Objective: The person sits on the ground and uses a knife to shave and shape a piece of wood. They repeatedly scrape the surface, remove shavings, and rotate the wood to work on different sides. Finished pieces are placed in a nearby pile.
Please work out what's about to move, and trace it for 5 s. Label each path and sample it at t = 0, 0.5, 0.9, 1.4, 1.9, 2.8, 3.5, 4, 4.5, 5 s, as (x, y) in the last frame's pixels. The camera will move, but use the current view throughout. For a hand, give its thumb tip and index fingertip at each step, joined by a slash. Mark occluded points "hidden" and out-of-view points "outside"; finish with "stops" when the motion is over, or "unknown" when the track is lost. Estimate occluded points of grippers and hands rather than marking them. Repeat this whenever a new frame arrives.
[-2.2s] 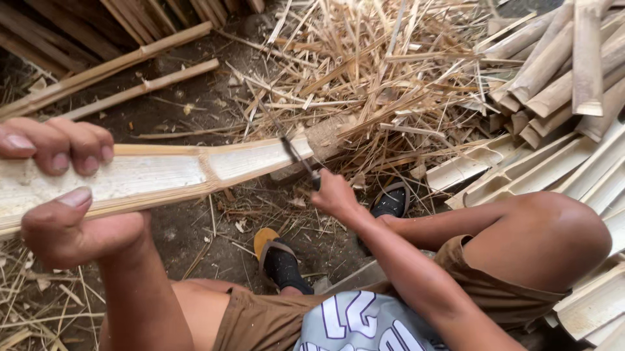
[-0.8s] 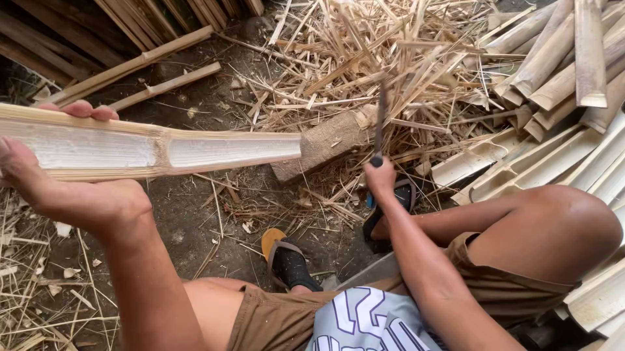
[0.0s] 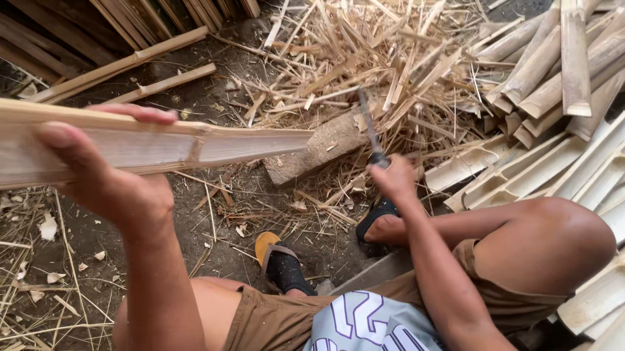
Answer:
machete with black handle: (372, 137) (286, 173) (259, 167) (306, 162) (251, 169) (308, 157) (311, 159) (268, 160) (289, 170) (304, 168)
split bamboo piece: (161, 146) (159, 158) (156, 162) (145, 157) (154, 158) (126, 146) (123, 152) (153, 123) (152, 127) (138, 126)
left hand: (69, 134)/(107, 112) (116, 133)/(122, 128) (96, 135)/(93, 132) (65, 141)/(108, 131) (92, 159)/(142, 144) (40, 120)/(57, 110) (81, 124)/(51, 109) (182, 126)/(124, 98) (146, 118)/(95, 92) (147, 111)/(101, 97)
right hand: (375, 171)/(385, 172) (308, 207)/(314, 215) (291, 211)/(296, 213) (321, 185)/(329, 199) (302, 218)/(305, 218) (316, 173)/(326, 189) (327, 180)/(335, 198) (300, 211)/(306, 214) (312, 197)/(317, 204) (319, 185)/(326, 196)

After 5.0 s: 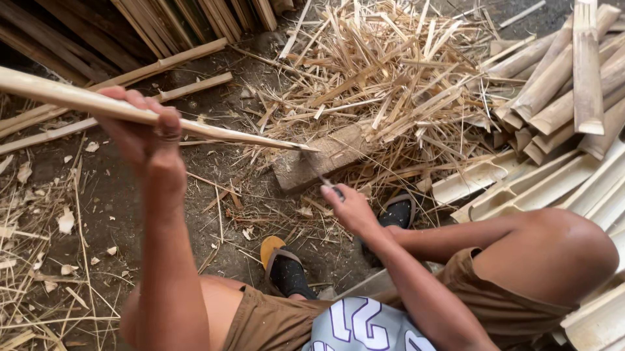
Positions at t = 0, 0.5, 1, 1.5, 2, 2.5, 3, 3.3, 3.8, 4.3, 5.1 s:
machete with black handle: (314, 169) (289, 163) (327, 156) (329, 162) (312, 150) (307, 140) (414, 57) (307, 136) (311, 145) (313, 144) (332, 127)
split bamboo piece: (161, 119) (157, 122) (157, 111) (172, 114) (159, 121) (155, 97) (155, 96) (156, 92) (158, 91) (156, 93) (271, 85)
left hand: (170, 105)/(129, 91) (154, 105)/(77, 114) (163, 104)/(143, 83) (234, 116)/(219, 97) (201, 112)/(195, 111) (214, 111)/(207, 108) (211, 111)/(204, 106) (221, 111)/(212, 101) (221, 110)/(211, 104) (215, 107)/(205, 100) (260, 85)/(273, 86)
right hand: (328, 186)/(335, 198) (307, 194)/(311, 205) (339, 187)/(344, 199) (334, 205)/(340, 203) (323, 187)/(328, 183) (316, 177)/(320, 175) (332, 131)/(337, 132) (316, 177)/(321, 173) (319, 183)/(324, 183) (322, 184)/(326, 179) (392, 153)/(387, 128)

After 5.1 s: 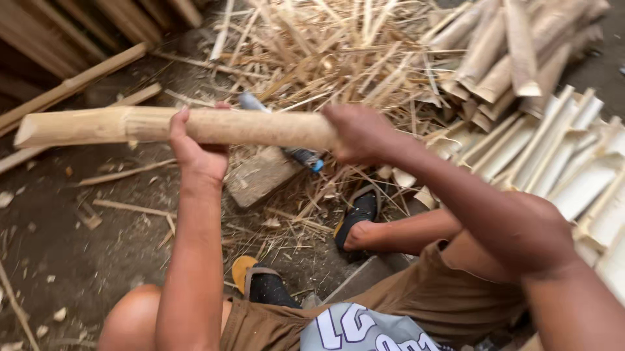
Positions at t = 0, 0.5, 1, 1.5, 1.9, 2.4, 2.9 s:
split bamboo piece: (186, 127) (481, 43) (570, 57) (608, 61) (608, 61) hidden hidden
split bamboo piece: hidden (563, 188) (563, 188) (563, 188) (564, 160) (418, 77) (99, 256)
left hand: (186, 112)/(202, 108) (443, 131)/(442, 121) (459, 143)/(462, 141) (465, 160)/(465, 161) (499, 178)/(503, 168) (411, 189)/(427, 109) (99, 231)/(73, 195)
right hand: (339, 152)/(329, 128) (422, 152)/(436, 142) (503, 120)/(534, 123) (502, 197)/(534, 194) (527, 178)/(539, 172) (423, 90)/(404, 89) (285, 186)/(296, 171)

